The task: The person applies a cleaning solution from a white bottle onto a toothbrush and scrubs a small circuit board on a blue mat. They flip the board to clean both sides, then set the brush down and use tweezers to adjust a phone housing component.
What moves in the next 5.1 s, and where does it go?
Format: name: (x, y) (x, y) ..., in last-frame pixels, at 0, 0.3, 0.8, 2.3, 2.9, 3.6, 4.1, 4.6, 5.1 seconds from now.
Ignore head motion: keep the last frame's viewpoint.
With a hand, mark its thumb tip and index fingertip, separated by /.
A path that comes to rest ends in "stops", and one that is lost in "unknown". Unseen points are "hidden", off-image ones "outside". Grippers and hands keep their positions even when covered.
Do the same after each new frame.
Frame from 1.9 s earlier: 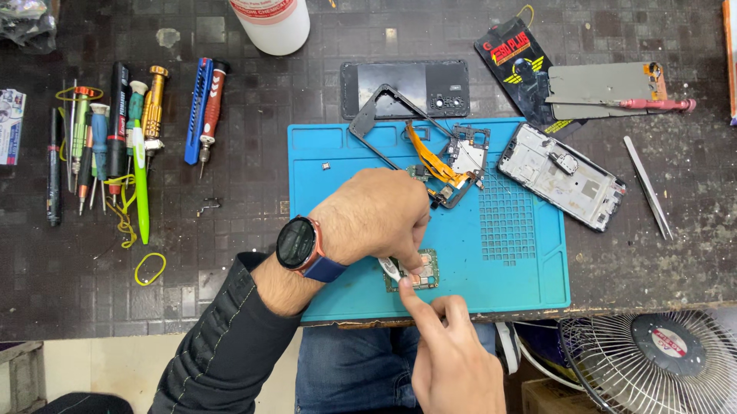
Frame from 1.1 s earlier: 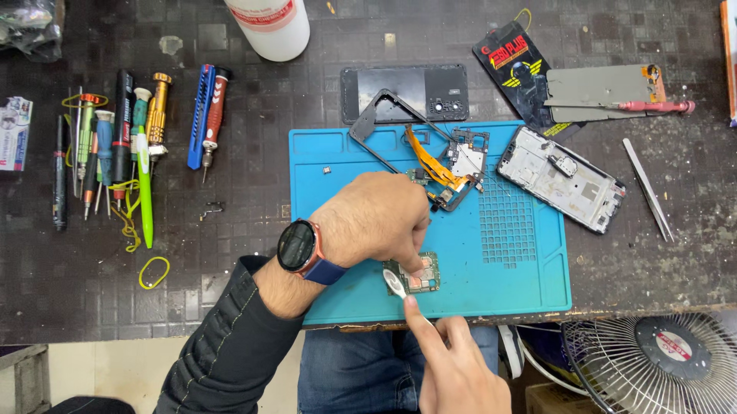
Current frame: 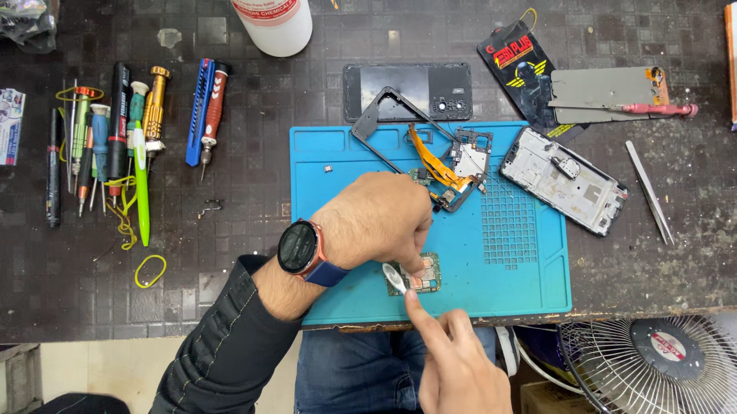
white and orange toothbrush: (419, 310) (442, 327) (421, 307) (462, 271) (485, 278) (514, 273) (512, 275) (512, 280) (510, 285)
small green and copper circuit board: (413, 275) (413, 275) (413, 275) (418, 274) (422, 270) (423, 256) stops
left hand: (412, 275)/(403, 249) (413, 274)/(403, 248) (413, 273)/(404, 248) (409, 285)/(410, 246) (407, 300)/(416, 253) (416, 270)/(427, 246) (418, 259)/(426, 247) (429, 267)/(426, 240) (409, 280)/(429, 240)
right hand: (439, 353)/(412, 289) (452, 362)/(432, 303) (433, 346)/(407, 285) (422, 297)/(453, 249) (426, 294)/(456, 252) (498, 271)/(483, 252) (492, 272)/(482, 255) (491, 276)/(482, 260) (481, 277)/(477, 264)

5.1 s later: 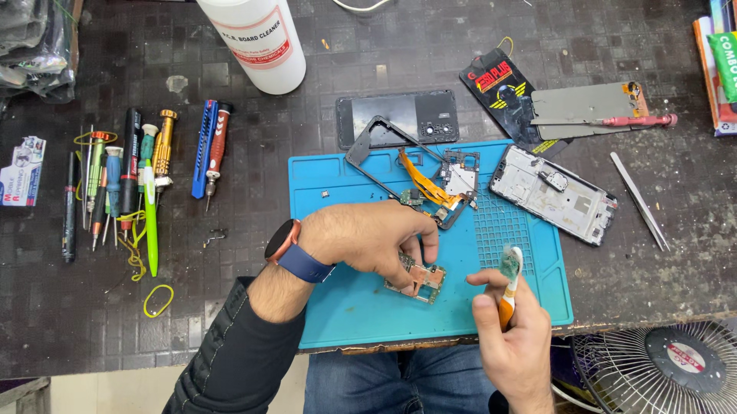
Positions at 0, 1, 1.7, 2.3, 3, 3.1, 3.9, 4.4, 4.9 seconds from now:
white and orange toothbrush: (507, 300) (488, 319) (484, 322) (490, 300) (481, 282) (484, 284) (504, 283) stops
left hand: (407, 299)/(424, 259) (417, 297)/(433, 267) (415, 299)/(431, 265) (417, 299)/(430, 267) (416, 300)/(428, 266) (416, 299)/(429, 264) (426, 277)/(432, 266) (410, 254)/(438, 265) (422, 280)/(436, 270)
right hand: (477, 294)/(473, 281) (463, 298)/(464, 279) (459, 297)/(459, 280) (448, 303)/(454, 279) (451, 289)/(457, 284) (452, 289)/(459, 284) (475, 288)/(477, 280) stops

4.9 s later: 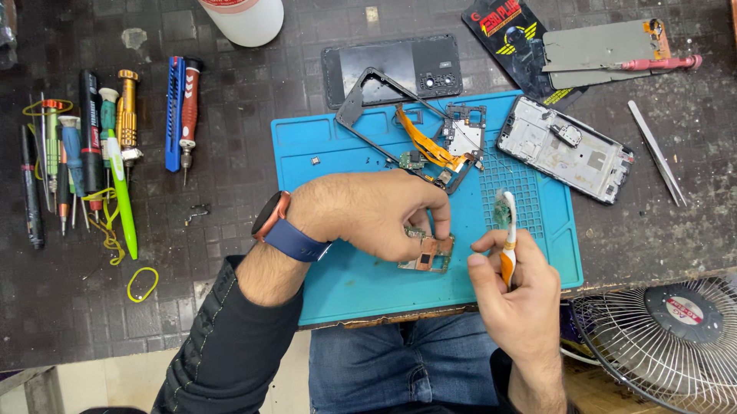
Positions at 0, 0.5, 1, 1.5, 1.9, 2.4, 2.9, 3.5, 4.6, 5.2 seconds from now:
white and orange toothbrush: (509, 252) (497, 256) (489, 249) (477, 252) (493, 246) (503, 241) (501, 244) (491, 249) (506, 251) (518, 256)
small green and copper circuit board: (426, 251) (431, 269) (433, 269) (429, 274) (442, 264) (440, 262) (438, 265) (435, 267) (478, 322) (492, 279)
left hand: (420, 251)/(435, 239) (415, 264)/(432, 231) (437, 250)/(447, 216) (442, 253)/(449, 207) (435, 260)/(446, 229) (429, 258)/(441, 239) (429, 259)/(440, 241) (428, 253)/(439, 244) (447, 302)/(475, 286) (450, 262)/(459, 249)
right hand: (474, 256)/(480, 248) (462, 261)/(460, 251) (457, 259)/(452, 249) (448, 265)/(454, 261) (458, 256)/(462, 253) (462, 252)/(461, 248) (459, 256)/(459, 251) (456, 259)/(458, 255) (480, 262)/(474, 246) (532, 289)/(485, 251)

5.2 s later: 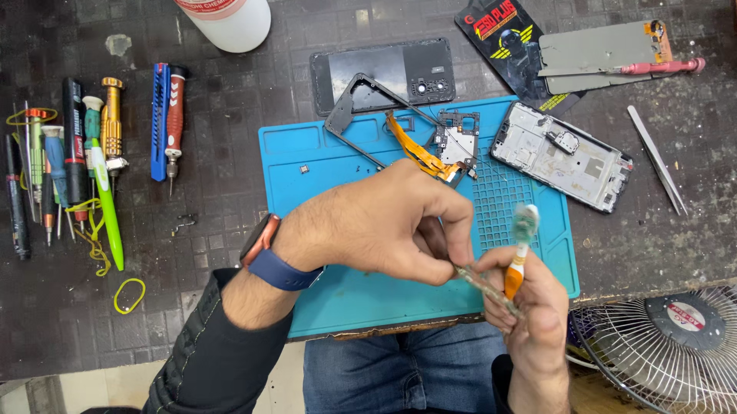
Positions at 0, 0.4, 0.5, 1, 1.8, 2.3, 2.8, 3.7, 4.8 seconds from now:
white and orange toothbrush: (516, 267) (527, 264) (527, 264) (527, 265) (530, 261) (524, 261) (523, 259) (525, 262) (524, 253)
small green and copper circuit board: (488, 292) (475, 270) (473, 269) (470, 270) (479, 256) (469, 247) (467, 247) (468, 248) (460, 253)
left hand: (445, 275)/(454, 262) (437, 266)/(443, 252) (435, 265)/(442, 252) (433, 263)/(442, 252) (460, 251)/(466, 232) (472, 226)/(471, 214) (463, 235)/(471, 211) (456, 227)/(469, 209) (449, 232)/(466, 218)
right hand: (530, 302)/(482, 259) (518, 286)/(490, 261) (515, 287)/(490, 262) (509, 289)/(491, 263) (514, 269)/(498, 261) (495, 266)/(488, 275) (493, 264)/(488, 271) (497, 263)/(489, 274) (491, 255)/(488, 249)

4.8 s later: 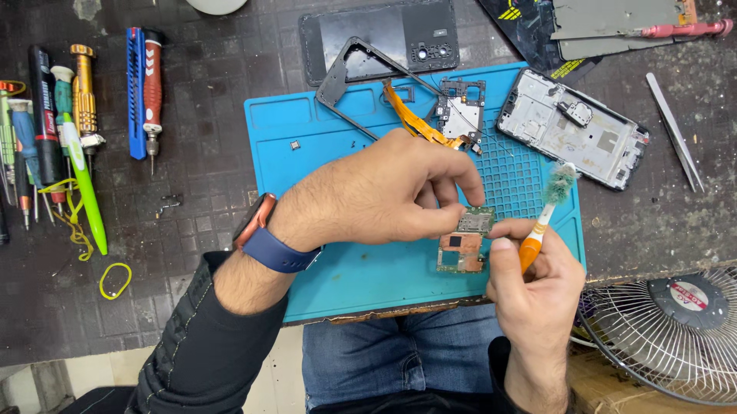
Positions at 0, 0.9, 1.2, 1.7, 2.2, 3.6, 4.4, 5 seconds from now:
white and orange toothbrush: (533, 239) (511, 230) (503, 229) (497, 230) (499, 229) (498, 235) stops
small green and copper circuit board: (465, 239) (457, 250) (451, 248) (435, 248) (438, 249) (439, 253) (439, 255) (444, 260)
left hand: (454, 217)/(473, 202) (455, 237)/(467, 214) (444, 239)/(452, 219) (420, 231)/(436, 221) (422, 234)/(431, 225) (426, 236)/(435, 221) (424, 240)/(437, 217) (431, 250)/(435, 222)
right hand: (498, 240)/(494, 234) (478, 242)/(477, 240) (470, 241)/(471, 239) (462, 243)/(462, 242) (459, 245)/(462, 241) (467, 244)/(463, 243) stops

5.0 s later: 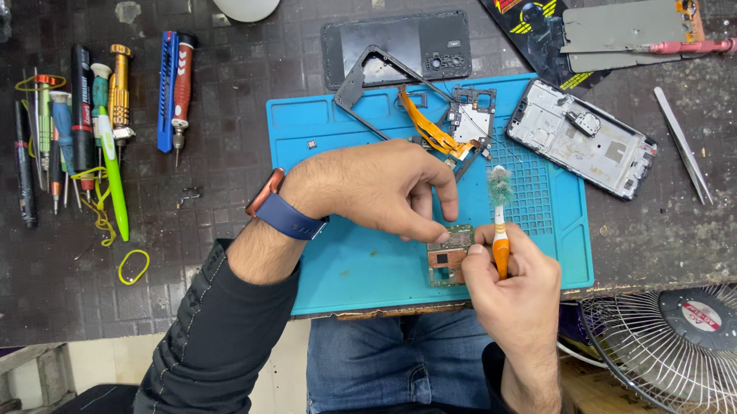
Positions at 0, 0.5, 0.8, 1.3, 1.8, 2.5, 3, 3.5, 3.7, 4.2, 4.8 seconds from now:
white and orange toothbrush: (500, 237) (502, 237) (503, 237) (503, 238) (503, 241) (507, 238) (514, 239) (511, 239) (507, 241) (504, 236) (482, 245)
small green and copper circuit board: (450, 256) (454, 256) (454, 256) (450, 256) (447, 259) (449, 259) (447, 247) (459, 218) (466, 225) (439, 200) (433, 201)
left hand: (438, 243)/(442, 218) (427, 266)/(444, 224) (429, 271)/(444, 223) (449, 251)/(436, 234) (444, 246)/(440, 236) (443, 240)/(439, 237) (434, 228)/(432, 225) (435, 214)/(432, 206) (449, 225)/(451, 215) (449, 207)/(464, 188) (464, 224)/(455, 190)
right hand: (474, 246)/(471, 245) (478, 247)/(474, 244) (477, 247)/(474, 243) (473, 249)/(472, 246) (473, 249)/(472, 248) (477, 247)/(476, 246) (487, 243)/(484, 240) (491, 245)/(486, 241) (484, 246)/(481, 240) (497, 250)/(503, 200) (472, 258)/(482, 203)

